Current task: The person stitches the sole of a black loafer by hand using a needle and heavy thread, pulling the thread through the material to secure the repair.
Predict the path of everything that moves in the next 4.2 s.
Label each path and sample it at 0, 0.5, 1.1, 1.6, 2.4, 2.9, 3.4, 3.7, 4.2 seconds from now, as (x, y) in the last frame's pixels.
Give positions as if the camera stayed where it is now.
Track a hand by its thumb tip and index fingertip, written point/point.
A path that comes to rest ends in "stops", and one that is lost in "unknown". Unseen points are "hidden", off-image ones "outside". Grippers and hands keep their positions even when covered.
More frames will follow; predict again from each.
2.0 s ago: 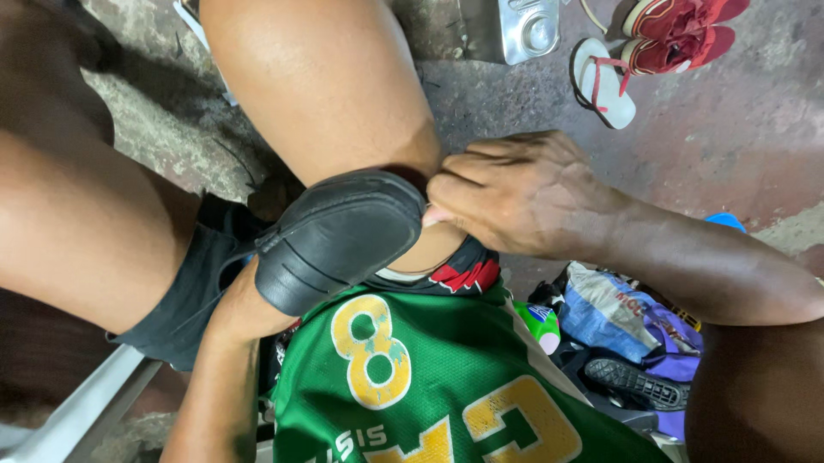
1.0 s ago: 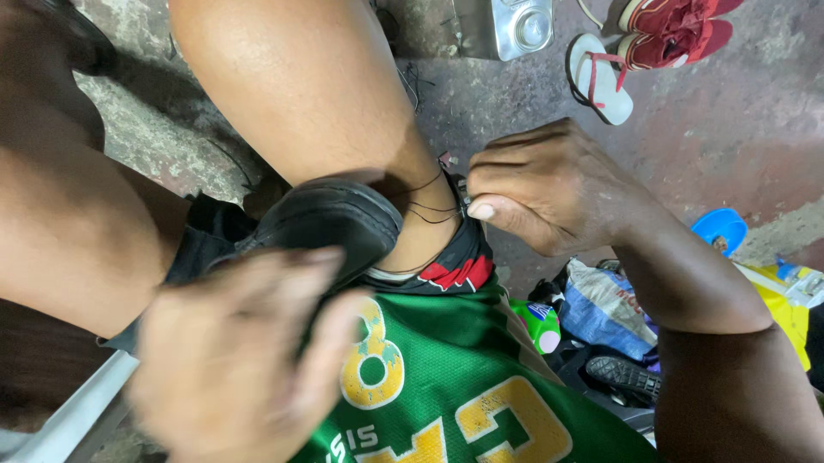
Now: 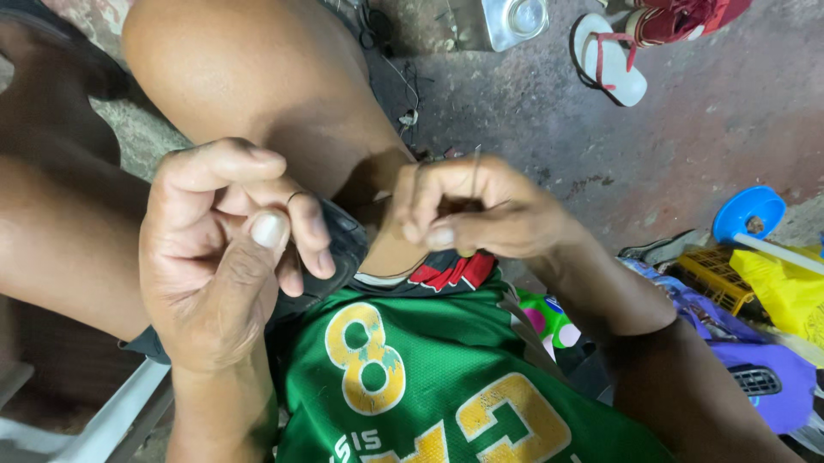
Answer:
black leather loafer: (328, 255) (328, 255) (328, 255) (328, 255) (328, 255) (328, 255) (337, 230) (331, 225) (307, 243)
wooden-handled stitching awl: (475, 180) hidden hidden hidden hidden (494, 201) (438, 138) (423, 132) (407, 141)
heavy black thread: (296, 197) (366, 191) (386, 233) (438, 264) (411, 239) (425, 215) (398, 108) (367, 107) (371, 106)
left hand: (271, 216)/(260, 163) (191, 240)/(180, 181) (320, 215)/(335, 174) (439, 268)/(408, 127) (439, 252)/(374, 99) (258, 277)/(199, 216) (285, 305)/(242, 288) (160, 367)/(184, 353) (237, 329)/(230, 376)
right hand: (428, 235)/(431, 237) (427, 143)/(432, 144) (419, 226)/(416, 221) (402, 230)/(401, 221) (479, 176)/(450, 157) (497, 232)/(459, 156) (403, 185)/(397, 110) (390, 179)/(379, 99) (372, 203)/(341, 135)

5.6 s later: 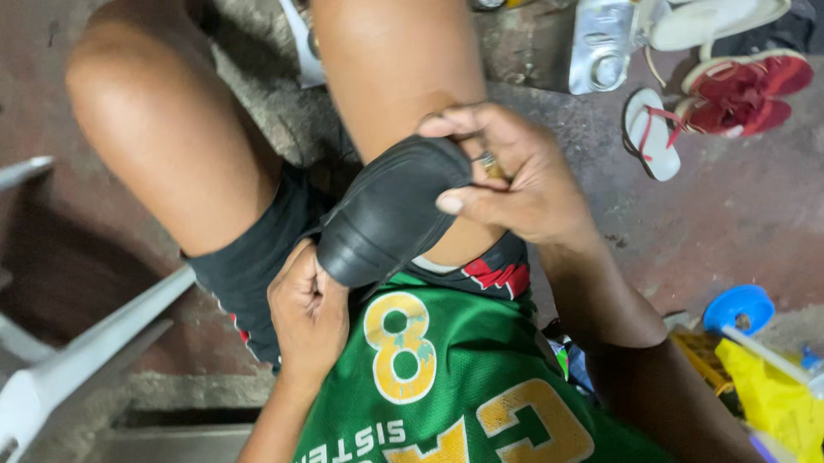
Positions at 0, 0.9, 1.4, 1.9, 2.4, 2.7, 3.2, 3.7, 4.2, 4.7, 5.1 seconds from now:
black leather loafer: (386, 212) (364, 239) (368, 254) (381, 256) (403, 251) (379, 266) (399, 272) (426, 271) (445, 261) (442, 265) (438, 262)
wooden-handled stitching awl: (489, 163) (474, 183) (519, 179) (504, 90) (510, 120) (547, 91) (427, 288) (457, 281) (474, 268) (459, 277) (457, 273)
heavy black thread: (461, 136) (467, 196) (490, 161) (445, 168) (449, 138) (450, 126) (454, 142) stops
left hand: (342, 261)/(337, 273) (342, 267)/(341, 262) (347, 288)/(356, 272) (358, 290)/(367, 273) (438, 288)/(350, 183) (426, 301)/(393, 196) (430, 315)/(421, 212) (457, 310)/(445, 212) (470, 297)/(464, 211) (462, 313)/(465, 210) (463, 306)/(461, 200)
right hand: (446, 210)/(440, 127) (426, 253)/(434, 194) (530, 138)/(507, 169) (480, 116)/(486, 161) (500, 147)/(491, 193) (566, 116)/(540, 121) (467, 295)/(436, 270) (500, 303)/(467, 267) (511, 293)/(489, 263) (483, 275)/(470, 269) (481, 265)/(470, 264)

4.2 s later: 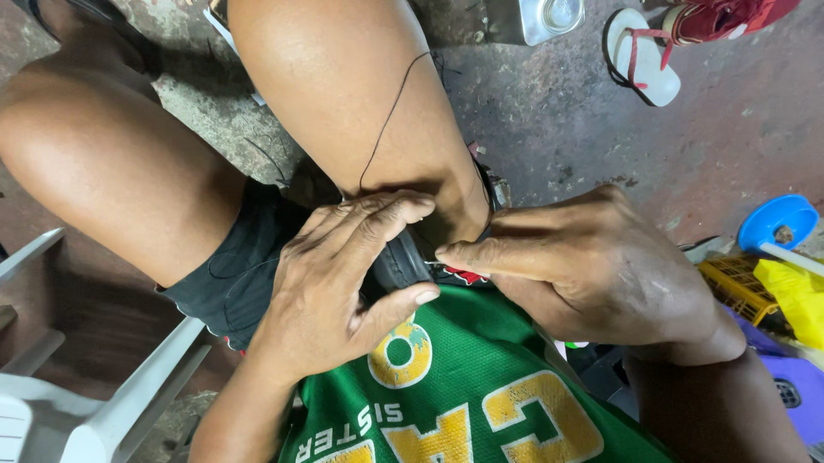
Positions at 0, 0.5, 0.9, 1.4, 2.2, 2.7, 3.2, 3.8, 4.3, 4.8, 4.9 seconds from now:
black leather loafer: (397, 262) (394, 268) (391, 266) (407, 252) (409, 230) (401, 226) (373, 248) (377, 241) (507, 150) (462, 163) (448, 167)
wooden-handled stitching awl: (435, 262) (427, 271) (426, 266) (494, 239) hidden hidden (583, 160) (572, 150) hidden hidden hidden
heavy black thread: (389, 116) (389, 116) (389, 116) (389, 116) (389, 116) (389, 116) (389, 116) (436, 114) (362, 292) (343, 248) (327, 250)
left hand: (436, 292)/(414, 205) (428, 310)/(414, 205) (427, 304)/(408, 194) (348, 301)/(362, 271) (421, 304)/(461, 252) (427, 302)/(466, 242) (320, 306)/(338, 291) (323, 308)/(275, 248) (198, 322)/(186, 329) (307, 312)/(295, 301) (239, 335)/(244, 330)
right hand: (480, 282)/(448, 255) (452, 266)/(436, 262) (451, 255)/(438, 256) (527, 252)/(492, 226) (629, 101)/(633, 108) (603, 92)/(619, 101) (561, 168)/(559, 163) (548, 167)/(544, 160) (606, 104)/(606, 111) unknown

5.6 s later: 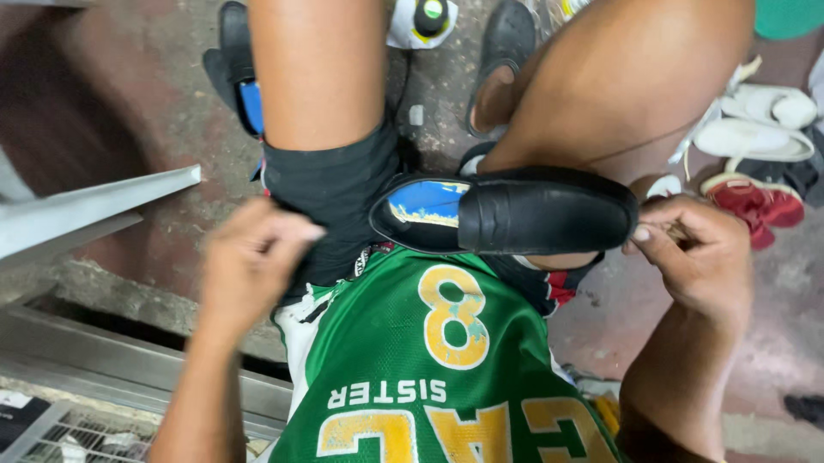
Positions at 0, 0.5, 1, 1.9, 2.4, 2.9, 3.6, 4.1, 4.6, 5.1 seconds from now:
black leather loafer: (505, 212) (518, 214) (521, 216) (496, 214) (490, 217) (489, 213) (482, 217) (478, 214) (475, 217) (468, 223)
wooden-handled stitching awl: (669, 231) (656, 232) (630, 241) (629, 237) (616, 228) (631, 232) (647, 241) (612, 235) (612, 239) (635, 238)
heavy black thread: (431, 206) (627, 146) (619, 157) (578, 153) (579, 156) (577, 147) (553, 141) (562, 134) (552, 140) (535, 134)
left hand: (305, 232)/(307, 229) (401, 235)/(403, 211) (369, 206)/(384, 220) (477, 245)/(497, 218) (474, 247)/(491, 227) (466, 239)/(477, 222) (459, 243)/(475, 215) (452, 240)/(472, 214) (450, 232)/(469, 214) (429, 231)/(448, 222)
right hand: (638, 231)/(638, 233) (631, 235)/(631, 232) (640, 254)/(638, 236) (676, 270)/(668, 250) (657, 260)/(643, 239) (664, 250)/(656, 228) (620, 251)/(681, 255) (619, 251)/(638, 246) (600, 260)/(631, 251) (639, 252)/(656, 251)

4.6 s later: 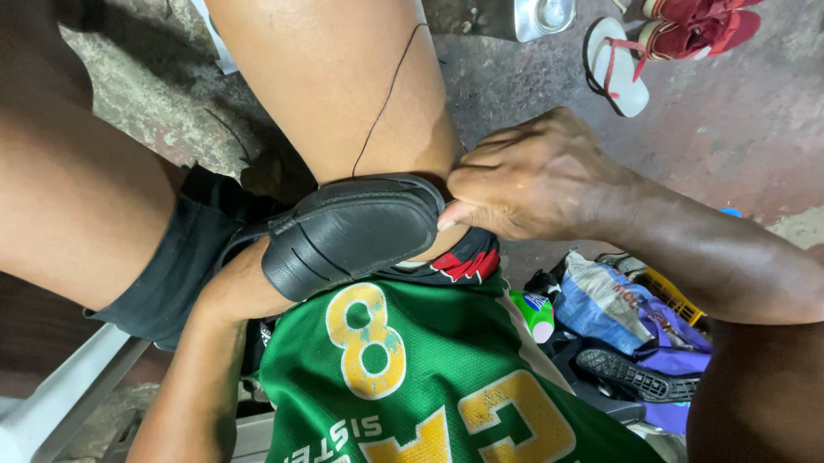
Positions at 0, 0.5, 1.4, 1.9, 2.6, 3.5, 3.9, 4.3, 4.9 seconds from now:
black leather loafer: (345, 234) (341, 245) (423, 239) (361, 274) stops
wooden-handled stitching awl: (449, 201) (483, 177) hidden hidden hidden hidden (580, 126) (511, 94) hidden
heavy black thread: (384, 103) (377, 101) (386, 77) (355, 57) (328, 161) (361, 156) (388, 150) (460, 109) (422, 249)
left hand: (330, 263)/(344, 230) (302, 279)/(321, 256) (454, 208)/(450, 200) (344, 197)/(336, 114) (219, 271)/(231, 204) (227, 298)/(259, 225) (241, 306)/(271, 226) (234, 299)/(273, 224) (364, 225)/(385, 170)
right hand: (448, 230)/(478, 199) (491, 193)/(516, 175) (469, 298)/(452, 261) (487, 206)/(483, 204) (371, 159)/(381, 138) (517, 80)/(522, 77) (519, 130)/(528, 78) (500, 82)/(514, 73) (455, 240)/(447, 234)

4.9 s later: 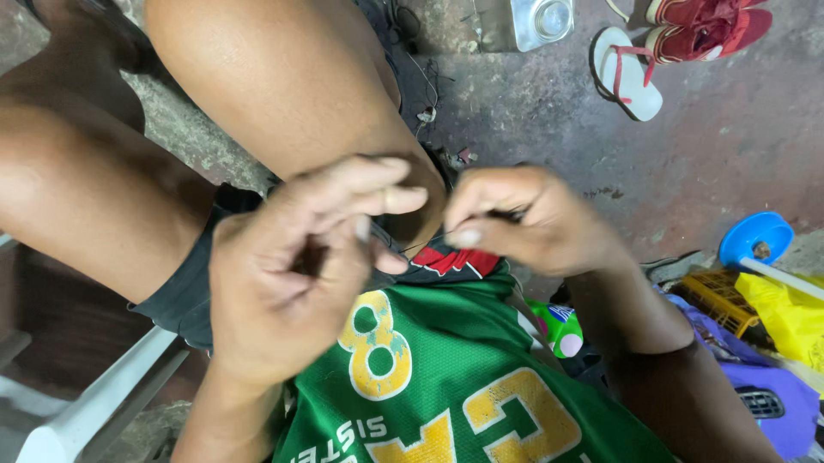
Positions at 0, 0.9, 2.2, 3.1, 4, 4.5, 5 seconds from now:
black leather loafer: (380, 244) (380, 244) (380, 244) (323, 257) (338, 237) (342, 236) (338, 254)
wooden-handled stitching awl: hidden hidden (504, 251) (448, 177) (448, 156) (448, 167) (455, 205)
heavy black thread: (418, 244) (532, 100) (426, 191) (435, 160) (433, 146) (431, 161) hidden
left hand: (359, 219)/(374, 169) (484, 287)/(472, 128) (224, 262)/(169, 205) (251, 320)/(236, 310) (248, 345)/(242, 319) (322, 292)/(305, 283) (306, 288)/(303, 304)
right hand: (455, 238)/(448, 233) (676, 5)/(674, 3) (471, 314)/(458, 203) (412, 216)/(398, 159) (413, 197)/(406, 141) (410, 211)/(396, 152) (430, 262)/(410, 131)

